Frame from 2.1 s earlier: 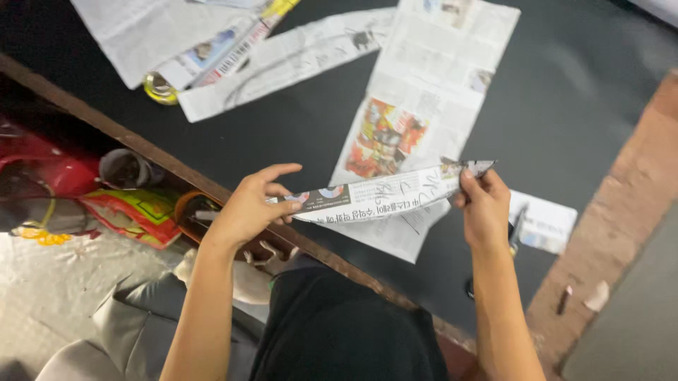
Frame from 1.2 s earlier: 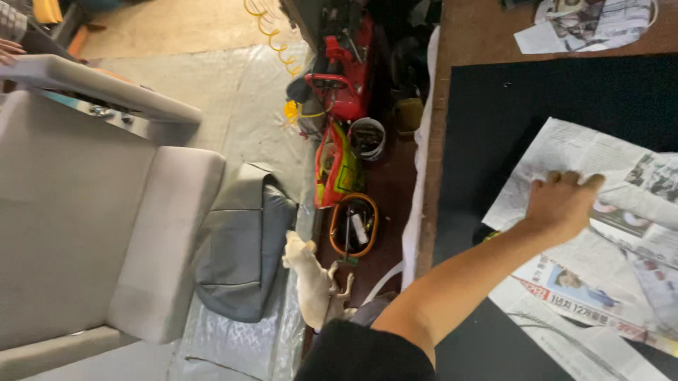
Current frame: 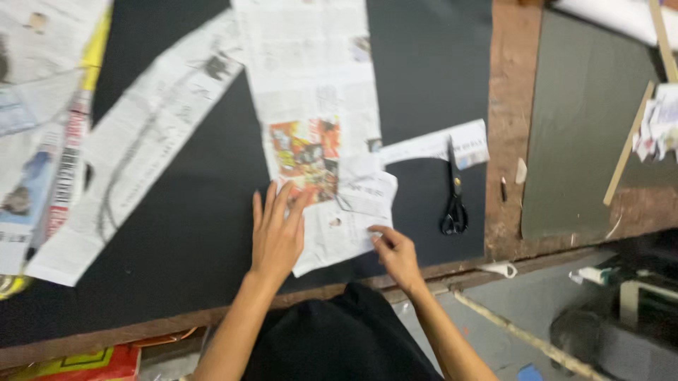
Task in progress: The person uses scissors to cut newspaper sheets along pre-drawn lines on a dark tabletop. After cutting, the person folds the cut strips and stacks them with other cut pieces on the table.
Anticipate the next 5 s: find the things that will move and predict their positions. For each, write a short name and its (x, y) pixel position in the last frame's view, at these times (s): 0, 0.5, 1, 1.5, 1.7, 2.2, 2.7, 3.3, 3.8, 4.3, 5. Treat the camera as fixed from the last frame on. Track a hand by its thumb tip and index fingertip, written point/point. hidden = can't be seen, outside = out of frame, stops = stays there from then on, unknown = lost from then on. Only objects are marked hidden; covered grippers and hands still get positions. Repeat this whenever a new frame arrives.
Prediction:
newspaper offcut strip with wide ends: (394, 153) (419, 163) (516, 162) (491, 157) (481, 148) (438, 155) (460, 203) (479, 197) (568, 190) outside hidden
black-handled tailor scissors: (456, 188) (459, 181) (460, 175) (460, 175) (460, 175) (460, 175) (460, 175) (460, 175) (460, 175) (460, 175) (480, 182)
left hand: (302, 219)/(308, 191) (375, 185)/(394, 158) (532, 135)/(530, 101) (531, 52)/(534, 7) (508, 18)/outside (424, 54)/(436, 8) (460, 216)/(455, 182) (442, 197)/(435, 153) (508, 184)/(500, 152) (453, 186)/(454, 169) (486, 186)/(471, 164)
right hand: (377, 241)/(374, 232) (448, 206)/(468, 185) (488, 220)/(467, 198) (468, 251)/(449, 234) (460, 245)/(443, 229) (454, 234)/(441, 225) (456, 218)/(461, 176) (478, 217)/(469, 202) (575, 180)/(568, 172) outside (519, 195)/(516, 173)

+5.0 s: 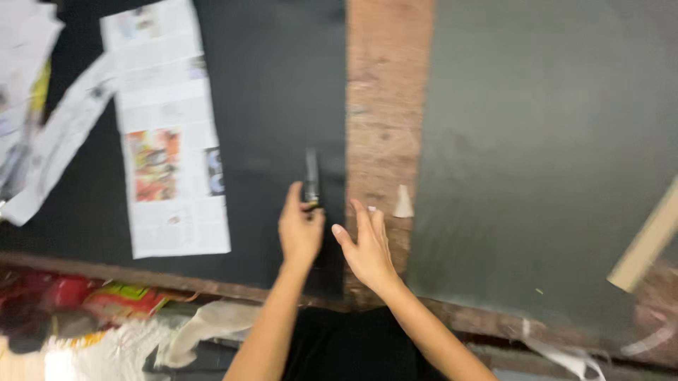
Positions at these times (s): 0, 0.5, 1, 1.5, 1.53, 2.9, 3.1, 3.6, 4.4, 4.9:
newspaper strip with drawn black arc: (61, 138) (61, 138) (61, 138) (63, 129) (69, 129) (132, 135) (181, 135) (211, 139) stops
black-handled tailor scissors: (311, 199) (279, 175) (295, 173) (317, 180) (317, 180) (297, 201) (318, 224) (288, 249) (322, 213) (329, 211)
rectangular newspaper sheet with colourful ad: (169, 129) (169, 129) (173, 125) (173, 114) stops
left hand: (321, 206)/(298, 177) (235, 173)/(226, 151) (186, 169)/(185, 140) (99, 108)/(71, 84) (101, 108)/(76, 86) (102, 137)/(126, 81) (203, 132)/(235, 100) (269, 174)/(277, 152) (279, 155)/(277, 141) (283, 158)/(277, 145)
right hand: (342, 223)/(358, 197) (275, 205)/(282, 192) (288, 205)/(302, 194) (311, 209)/(330, 200) (312, 211)/(332, 201) (289, 237)/(292, 231) (305, 261)/(307, 250) (280, 297)/(283, 283) (325, 253)/(324, 244) (334, 251)/(333, 242)

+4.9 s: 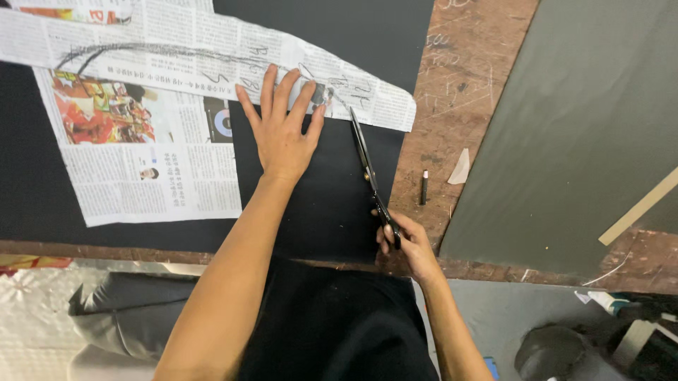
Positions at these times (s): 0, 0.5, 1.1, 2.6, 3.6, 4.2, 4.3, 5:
black-handled tailor scissors: (371, 178) (381, 165) (392, 151) (386, 116) (361, 90) (346, 78) (343, 77) (319, 66)
left hand: (322, 107)/(314, 88) (320, 106)/(311, 87) (322, 104)/(311, 86) (303, 105)/(278, 89) (286, 101)/(232, 79) (289, 104)/(233, 83) (290, 104)/(235, 84) (285, 106)/(238, 90)
right hand: (385, 228)/(374, 213) (402, 217)/(392, 204) (423, 194)/(412, 183) (433, 148)/(417, 140) (412, 114)/(397, 105) (398, 99)/(384, 89) (395, 97)/(380, 86) (369, 86)/(356, 78)

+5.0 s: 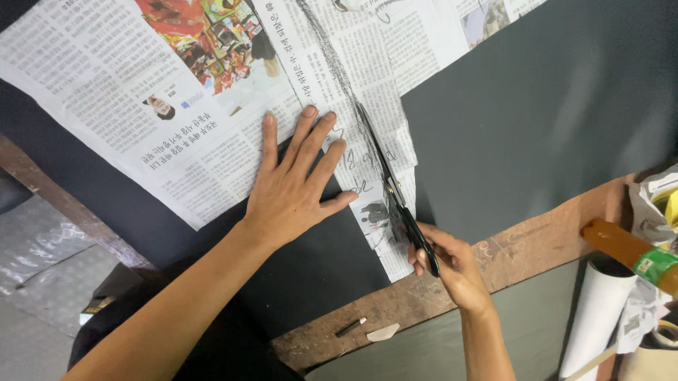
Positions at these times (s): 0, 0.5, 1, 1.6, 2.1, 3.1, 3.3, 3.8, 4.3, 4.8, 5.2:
newspaper strip with drawn black arc: (331, 95) (331, 95) (331, 95) (331, 95) (331, 95) (328, 109) (330, 110) (329, 117) (326, 139) (327, 148) (314, 161)
black-handled tailor scissors: (393, 187) (389, 175) (391, 173) (392, 148) (391, 155) (384, 162) (382, 161) (388, 180) (383, 195) (380, 189) (401, 196)
left hand: (353, 198)/(336, 145) (351, 196)/(336, 145) (352, 196)/(337, 146) (350, 189)/(338, 144) (301, 75)/outside (298, 41)/outside (303, 46)/outside (315, 77)/outside (325, 115)/outside (328, 125)/outside (319, 174)/(349, 45)
right hand: (414, 251)/(406, 226) (413, 237)/(405, 211) (418, 224)/(407, 199) (420, 201)/(408, 176) (417, 214)/(405, 188) (409, 222)/(386, 191) (400, 220)/(387, 193) (412, 242)/(403, 214) (413, 255)/(406, 224) (411, 255)/(400, 223) (416, 265)/(403, 239)

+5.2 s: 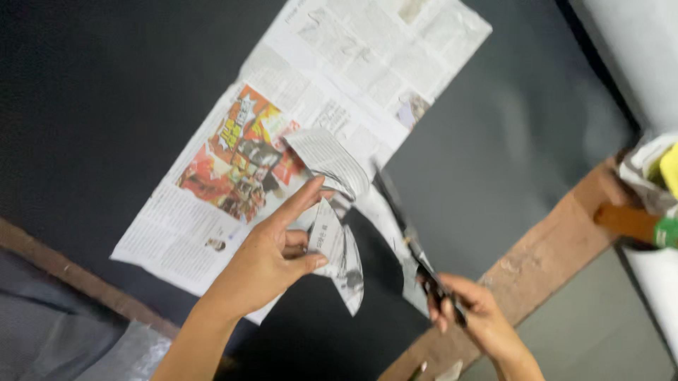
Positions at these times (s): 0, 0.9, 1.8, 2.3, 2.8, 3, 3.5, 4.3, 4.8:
newspaper strip with drawn black arc: (331, 241) outside (171, 208) outside outside hidden hidden hidden hidden
narrow curved newspaper offcut: (371, 206) (371, 206) (371, 206) (371, 206) (371, 206) (396, 213) (405, 220) outside outside
black-handled tailor scissors: (413, 243) (477, 292) stops
left hand: (325, 264)/(319, 177) outside/(446, 365) outside outside outside (84, 66)/(87, 39) (391, 226)/(421, 202) outside outside
right hand: (438, 303)/(422, 282) outside (296, 244)/(296, 235) outside (331, 158)/(347, 145) (386, 260)/(431, 258) (330, 378)/(348, 367) outside outside

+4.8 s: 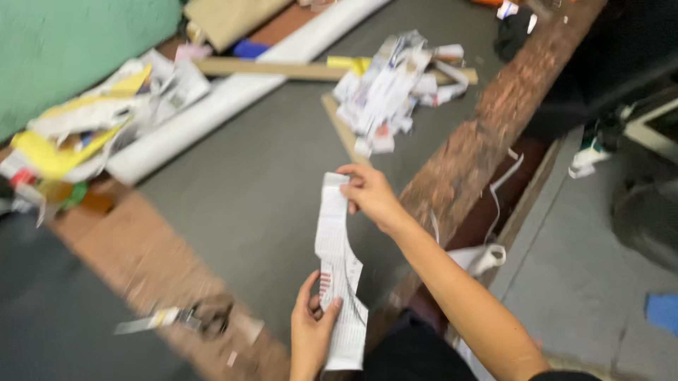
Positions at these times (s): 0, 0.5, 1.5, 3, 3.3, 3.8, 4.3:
narrow curved newspaper offcut: (339, 270) (372, 100) hidden hidden hidden hidden hidden
black-handled tailor scissors: (173, 316) (173, 316) (173, 316) (164, 308) (177, 284) stops
short black marking crayon: (247, 366) (247, 366) (247, 366) (247, 366) (247, 366) (237, 369) (279, 298)
left hand: (338, 309)/(317, 281) (354, 197)/(336, 179) (317, 342)/(300, 331) outside outside outside outside
right hand: (343, 195)/(338, 181) (411, 56)/(424, 44) unknown

